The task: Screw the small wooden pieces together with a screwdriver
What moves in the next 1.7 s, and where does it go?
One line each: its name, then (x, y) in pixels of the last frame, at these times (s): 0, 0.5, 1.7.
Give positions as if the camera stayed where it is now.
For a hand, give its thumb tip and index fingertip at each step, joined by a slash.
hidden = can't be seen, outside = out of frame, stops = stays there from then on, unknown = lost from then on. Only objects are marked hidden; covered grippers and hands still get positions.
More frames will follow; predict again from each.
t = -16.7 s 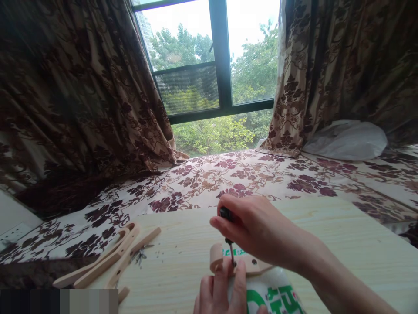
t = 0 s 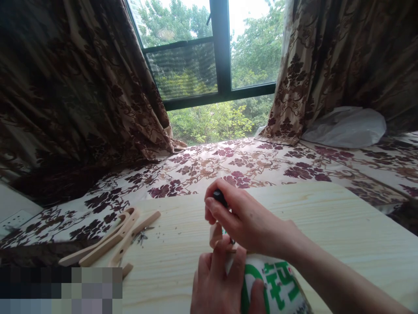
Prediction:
black-handled screwdriver: (224, 212) (223, 222) (225, 222)
right hand: (208, 203)/(210, 207) (201, 196)/(220, 220) (215, 217)/(214, 221)

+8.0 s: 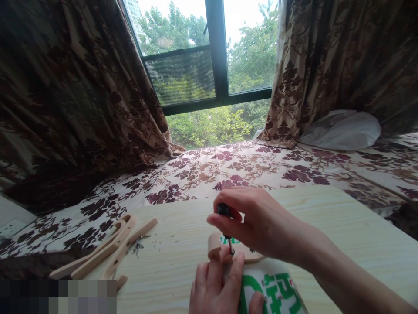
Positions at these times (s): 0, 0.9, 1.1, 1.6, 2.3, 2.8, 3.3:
black-handled screwdriver: (227, 223) (227, 225) (225, 227) (227, 225) (231, 228) (218, 231) (226, 227)
right hand: (211, 224)/(223, 225) (213, 225)/(219, 224) (216, 230)/(221, 232) (214, 222)/(222, 225) (216, 231)/(219, 231) (216, 237)/(217, 240) (215, 225)/(223, 224)

